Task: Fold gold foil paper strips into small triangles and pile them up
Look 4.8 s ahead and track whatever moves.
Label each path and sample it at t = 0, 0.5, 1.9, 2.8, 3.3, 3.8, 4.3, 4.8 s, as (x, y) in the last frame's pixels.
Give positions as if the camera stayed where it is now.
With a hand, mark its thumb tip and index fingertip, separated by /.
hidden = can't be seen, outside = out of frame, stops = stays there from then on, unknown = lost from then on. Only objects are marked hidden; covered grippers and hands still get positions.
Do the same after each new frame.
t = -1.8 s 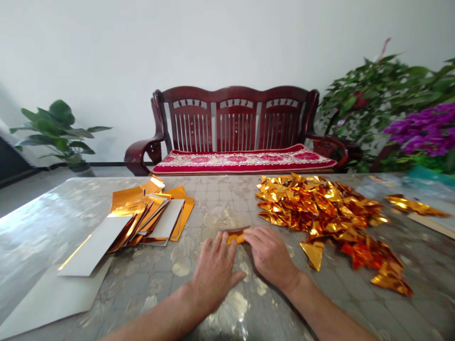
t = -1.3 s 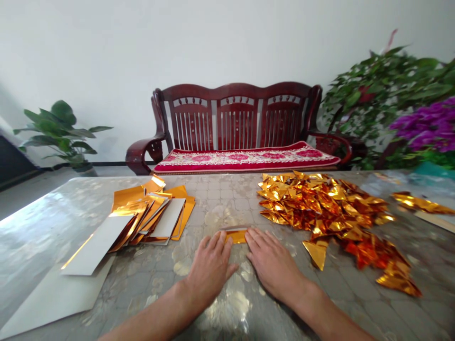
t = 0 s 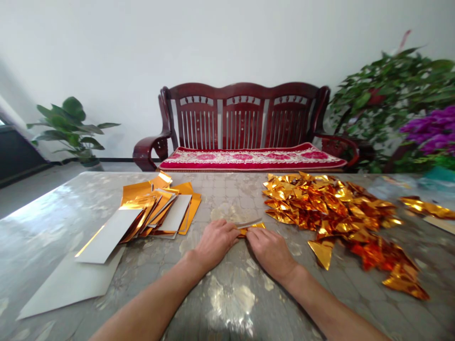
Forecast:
left hand: (239, 240)/(237, 239) (238, 240)/(240, 242) (239, 242)/(238, 245) (224, 237)/(233, 238) (232, 235)/(230, 240) (233, 233)/(231, 236) (234, 234)/(231, 235) (237, 235)/(242, 233)
right hand: (253, 238)/(249, 240) (249, 237)/(249, 242) (245, 240)/(247, 240) (246, 231)/(249, 237) stops

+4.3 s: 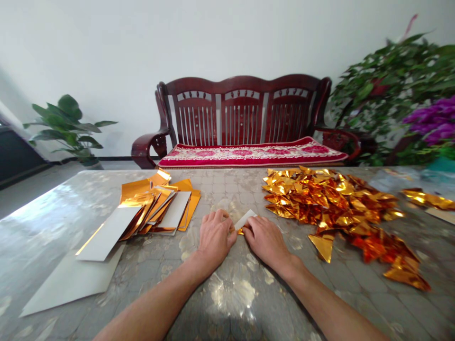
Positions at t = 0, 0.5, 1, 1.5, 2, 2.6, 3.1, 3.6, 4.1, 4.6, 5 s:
gold foil paper strip with white back: (242, 224) (244, 224) (245, 225) (249, 228) (253, 234) (255, 238) (257, 240) (257, 243) stops
left hand: (234, 230)/(232, 231) (237, 231)/(242, 229) (239, 242)/(240, 242) (243, 240)/(243, 243) (248, 243)/(251, 240) (252, 247)/(254, 240) stops
right hand: (246, 226)/(248, 231) (247, 225)/(251, 227) (251, 225)/(251, 227) (255, 234)/(251, 237) (257, 224)/(253, 228) (260, 224)/(260, 223) (263, 226)/(264, 229) (263, 228)/(262, 231) (265, 233)/(261, 232) (263, 232)/(259, 234) (262, 234)/(258, 238)

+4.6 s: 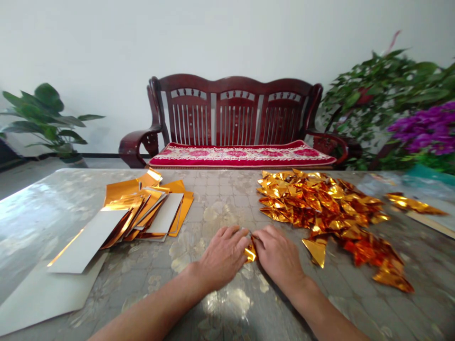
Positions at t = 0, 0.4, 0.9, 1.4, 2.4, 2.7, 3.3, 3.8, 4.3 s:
gold foil paper strip with white back: (250, 249) (249, 250) (249, 251) (249, 250) (243, 234) stops
right hand: (258, 237)/(253, 239) (256, 239)/(252, 243) (257, 241)/(254, 246) (258, 242)/(255, 249) (256, 241)/(246, 230) (258, 240)/(249, 228) (269, 235)/(256, 233) (266, 239)/(259, 242) (253, 237)/(243, 238)

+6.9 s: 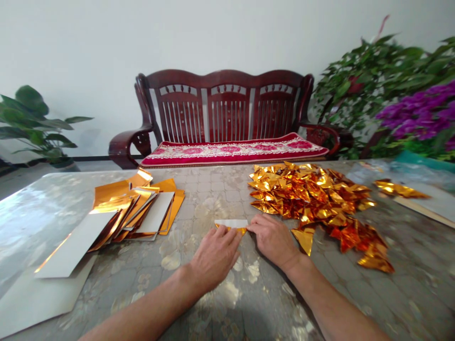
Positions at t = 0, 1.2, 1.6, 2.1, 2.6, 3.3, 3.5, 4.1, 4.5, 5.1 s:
gold foil paper strip with white back: (232, 226) (229, 225) (223, 217) (237, 226) (235, 227) (232, 216) (230, 217) (231, 229) stops
left hand: (239, 251)/(243, 238) (228, 241)/(231, 242) (215, 220)/(220, 223) (226, 227)/(231, 232) (230, 229)/(231, 229) (221, 215)/(217, 216) (222, 220)/(220, 216) (216, 234)/(228, 232) (223, 236)/(225, 240) (223, 232)/(222, 239)
right hand: (255, 228)/(247, 233) (261, 224)/(249, 224) (250, 228)/(243, 210) (238, 228)/(236, 225) (235, 228)/(234, 232) (243, 218)/(243, 216) (246, 221)/(243, 220) (247, 228)/(239, 232) (244, 230)/(237, 231) (238, 230)/(240, 235)

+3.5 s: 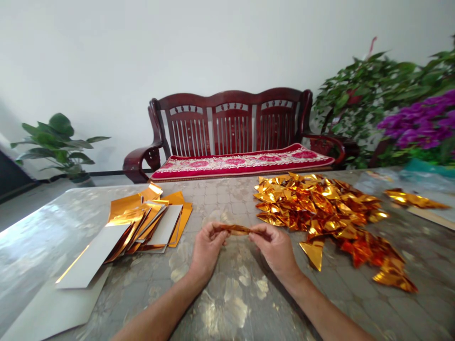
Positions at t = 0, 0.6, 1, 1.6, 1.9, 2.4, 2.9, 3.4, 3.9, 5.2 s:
gold foil paper strip with white back: (236, 229) (237, 242) (238, 241) (236, 240) (236, 240) (236, 240) (235, 239) (236, 239) (243, 240) (239, 255)
left hand: (229, 232)/(227, 229) (223, 247)/(235, 245) (230, 249)/(232, 253) (230, 245)/(229, 252) (227, 242)/(226, 248) (227, 241)/(224, 247) (223, 241)/(221, 241) (222, 240)/(231, 229) (238, 245)/(242, 245) (246, 249)/(240, 236)
right hand: (252, 233)/(249, 233) (254, 241)/(245, 245) (251, 243)/(244, 243) (245, 242)/(247, 248) (246, 237)/(248, 245) (246, 239)/(247, 243) (245, 239)/(247, 239) (249, 236)/(247, 235) (256, 235)/(252, 233) (249, 245)/(240, 232)

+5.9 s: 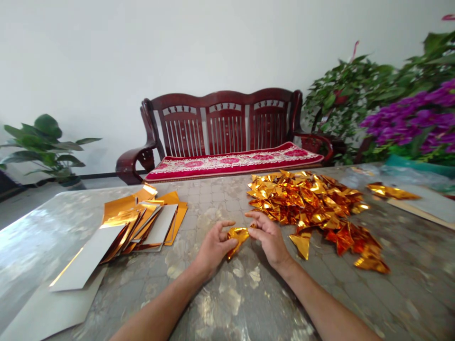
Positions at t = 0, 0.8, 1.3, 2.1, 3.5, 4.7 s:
left hand: (242, 239)/(235, 225) (232, 229)/(235, 229) (231, 236)/(230, 241) (244, 234)/(239, 242) (228, 224)/(231, 222) (228, 232)/(228, 225)
right hand: (250, 229)/(245, 216) (246, 227)/(243, 226) (244, 229)/(244, 224) (245, 223)/(240, 227) (251, 218)/(251, 224) (252, 220)/(251, 224)

